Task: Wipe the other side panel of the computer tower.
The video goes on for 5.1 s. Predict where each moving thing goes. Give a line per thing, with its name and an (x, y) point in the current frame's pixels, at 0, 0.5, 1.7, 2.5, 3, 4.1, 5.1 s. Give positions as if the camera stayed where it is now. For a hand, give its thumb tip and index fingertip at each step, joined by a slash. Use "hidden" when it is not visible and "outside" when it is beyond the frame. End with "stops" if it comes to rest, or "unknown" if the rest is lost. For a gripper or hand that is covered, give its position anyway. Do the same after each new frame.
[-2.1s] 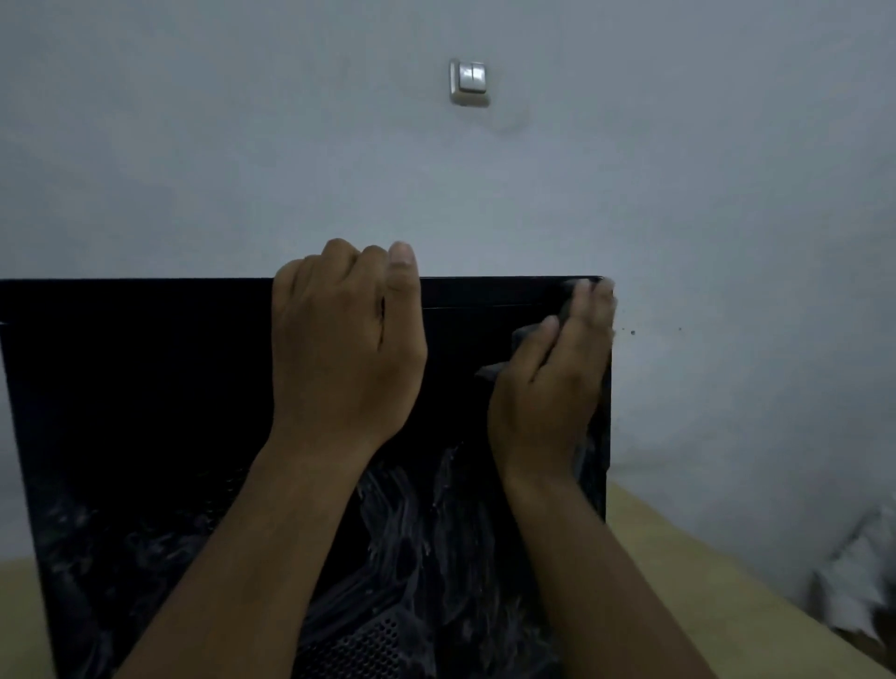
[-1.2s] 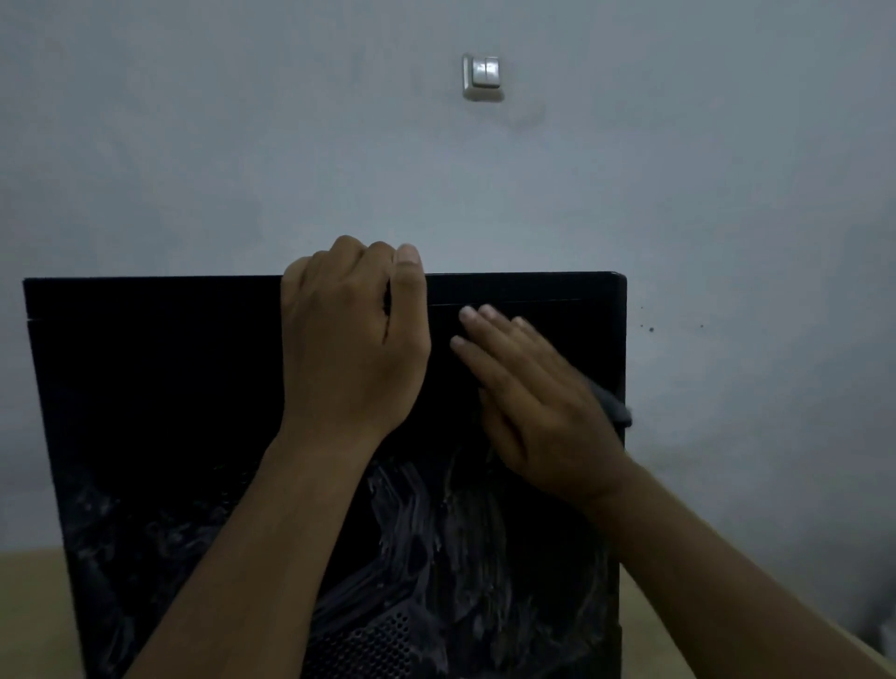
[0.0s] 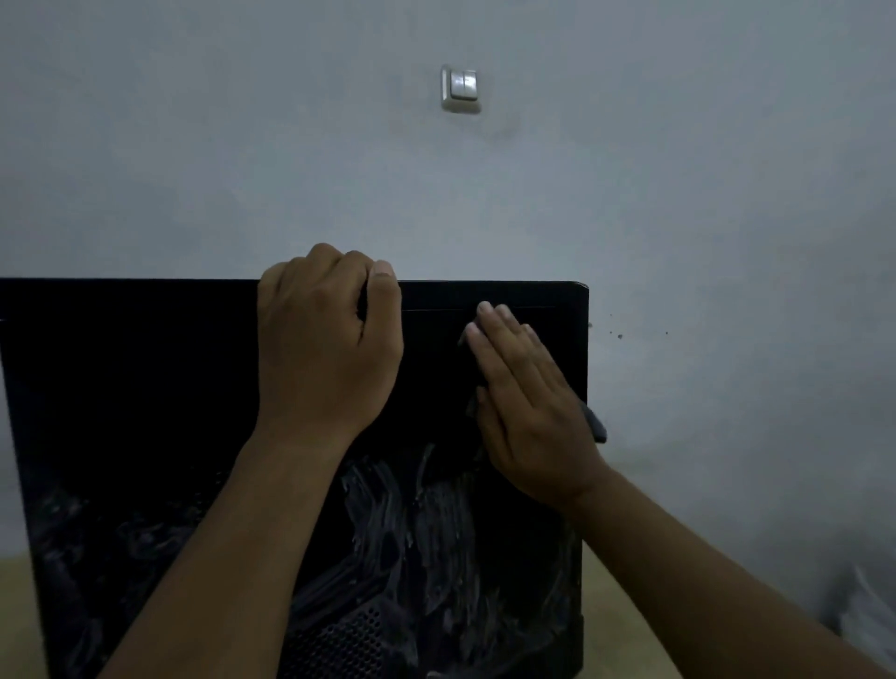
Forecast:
grey cleaning cloth: (539, 392) (455, 396) (345, 450) (163, 438) (224, 385) (92, 365) (129, 467)
left hand: (368, 261)/(382, 301) (357, 240)/(379, 301) (98, 234)/(170, 303) outside/(75, 279) outside/(70, 281) outside/(30, 238) outside/(28, 253)
right hand: (486, 376)/(479, 320) (355, 357)/(378, 291) (256, 469)/(212, 418) (41, 441)/(22, 378) (151, 402)/(102, 344) (22, 365)/(22, 308) (60, 496)/(29, 442)

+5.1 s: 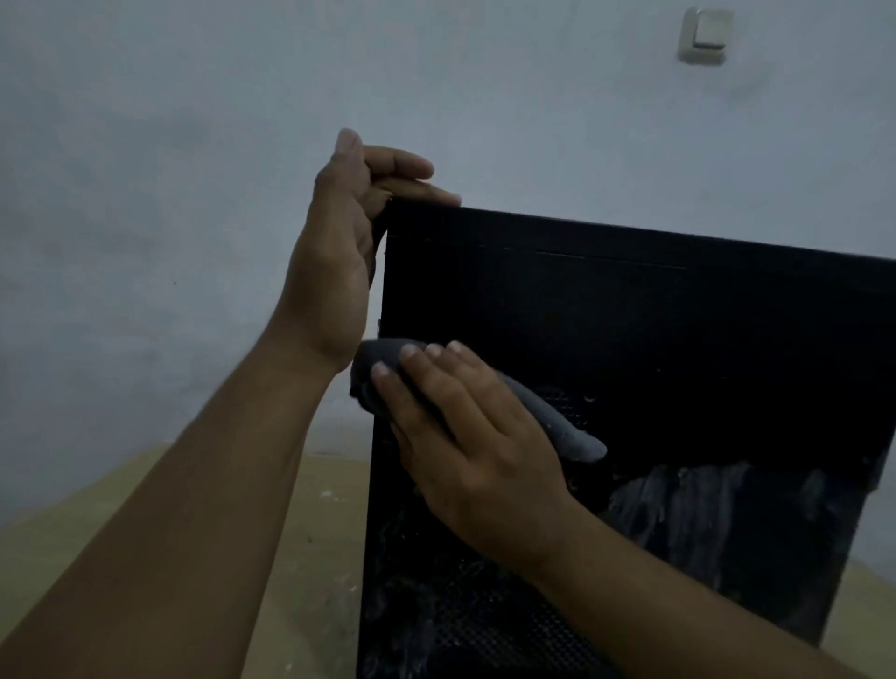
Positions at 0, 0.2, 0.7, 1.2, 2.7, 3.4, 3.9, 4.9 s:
grey cleaning cloth: (469, 396) (466, 464) (514, 331) (513, 441) (697, 511) (717, 488) (819, 449) (758, 486)
left hand: (341, 142)/(428, 176) (345, 144)/(429, 176) (350, 146)/(429, 179) (376, 155)/(434, 184) (821, 220)/(748, 279) (775, 250)/(717, 257) (769, 269)/(721, 243) (753, 276)/(725, 240)
right hand: (407, 411)/(398, 357) (414, 496)/(375, 456) (465, 334)/(453, 286) (480, 478)/(423, 453) (613, 486)/(620, 432) (680, 475)/(715, 422) (811, 440)/(869, 412) (734, 468)/(801, 433)

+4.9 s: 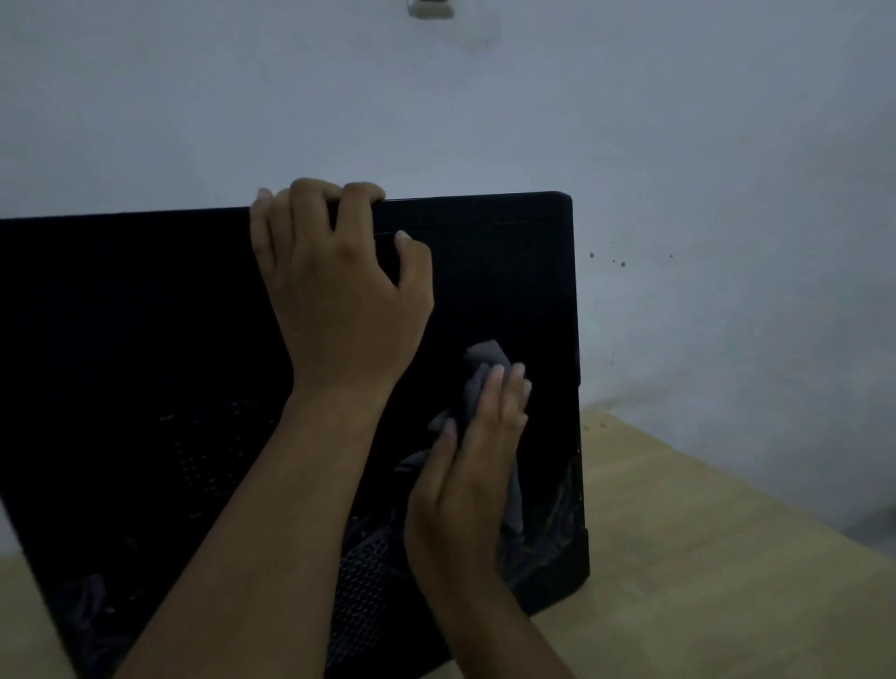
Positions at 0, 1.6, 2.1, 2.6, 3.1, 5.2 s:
grey cleaning cloth: (476, 427) hidden hidden (370, 514) (355, 480) (212, 611)
left hand: (395, 227)/(370, 194) (398, 234)/(374, 195) (400, 241)/(375, 199) (367, 252)/(357, 194) (119, 400)/(4, 307) (94, 516)/(154, 518)

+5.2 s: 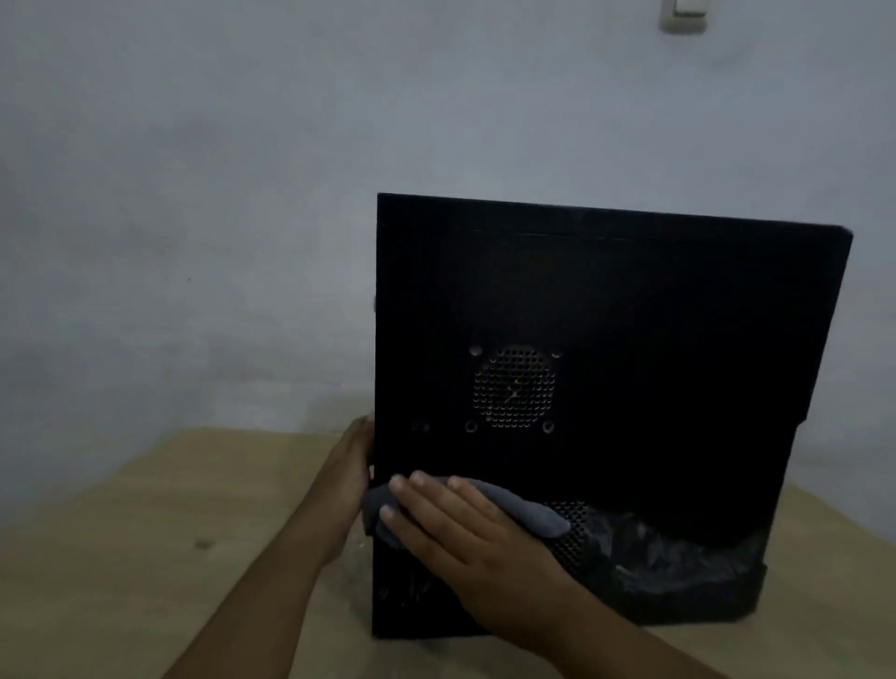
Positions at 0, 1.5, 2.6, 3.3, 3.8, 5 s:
grey cleaning cloth: (462, 510) (463, 478) (460, 591) (468, 538) (446, 555) (465, 507)
left hand: (368, 414)/(400, 429) (376, 482)/(395, 468) (342, 500)/(378, 521) (343, 497)/(385, 506) (312, 503)/(384, 517) (333, 499)/(383, 528)
right hand: (435, 541)/(396, 494) (448, 493)/(396, 452) (425, 630)/(409, 612) (458, 558)/(429, 521) (427, 580)/(393, 547) (448, 524)/(436, 472)

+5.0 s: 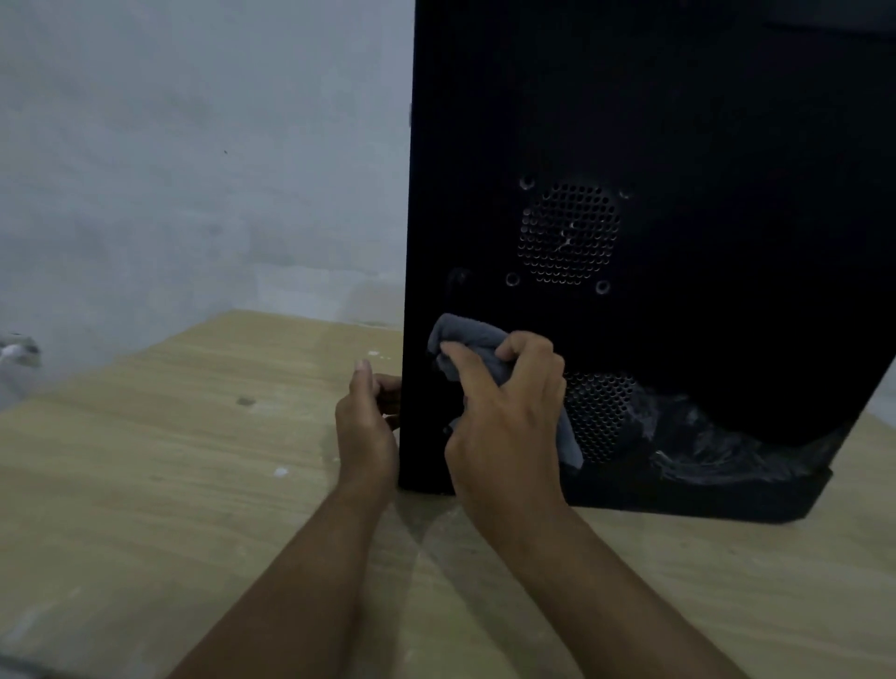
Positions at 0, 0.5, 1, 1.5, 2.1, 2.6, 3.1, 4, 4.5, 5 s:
grey cleaning cloth: (497, 370) (488, 340) (491, 299) (506, 328) (520, 353) (519, 379) (539, 457) (535, 434) (628, 383) (729, 433)
left hand: (361, 359)/(410, 392) (370, 355)/(407, 392) (373, 355)/(412, 392) (385, 354)/(409, 396) (400, 374)/(419, 398) (399, 373)/(415, 401) (398, 377)/(415, 405) (403, 378)/(412, 368) (454, 385)/(405, 328) (537, 460)/(550, 392)
right hand: (477, 386)/(467, 332) (476, 363)/(467, 298) (485, 331)/(483, 264) (508, 362)/(496, 300) (518, 394)/(509, 318) (517, 408)/(489, 337) (508, 492)/(477, 473) (519, 464)/(479, 410) (605, 409)/(617, 357) (722, 435)/(736, 419)

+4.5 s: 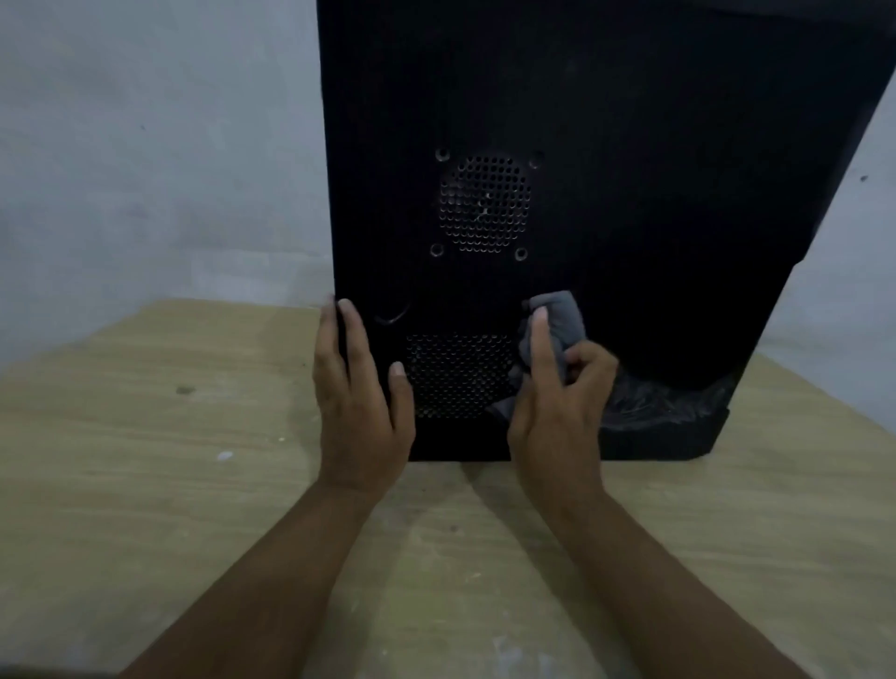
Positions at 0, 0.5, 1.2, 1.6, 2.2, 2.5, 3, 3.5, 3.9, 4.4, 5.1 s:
grey cleaning cloth: (552, 343) (641, 382) (651, 378) (609, 374) (692, 410) (694, 378) (656, 371) (661, 359) (640, 436) (594, 445) (526, 441)
left hand: (390, 356)/(336, 302) (473, 421)/(481, 356) (492, 438)/(503, 376) (492, 437)/(505, 379) (496, 437)/(505, 377) (496, 435)/(504, 377) (495, 437)/(504, 378) (492, 437)/(500, 378) (496, 436)/(502, 378) (496, 435)/(504, 377) (489, 439)/(500, 378)
right hand: (532, 369)/(541, 320) (635, 385)/(647, 370) (651, 374)/(668, 346) (604, 377)/(629, 344) (683, 408)/(736, 398) (673, 394)/(731, 365) (610, 391)/(684, 335) (636, 386)/(703, 331) (666, 405)/(667, 415) (617, 406)/(606, 426) (530, 419)/(552, 417)

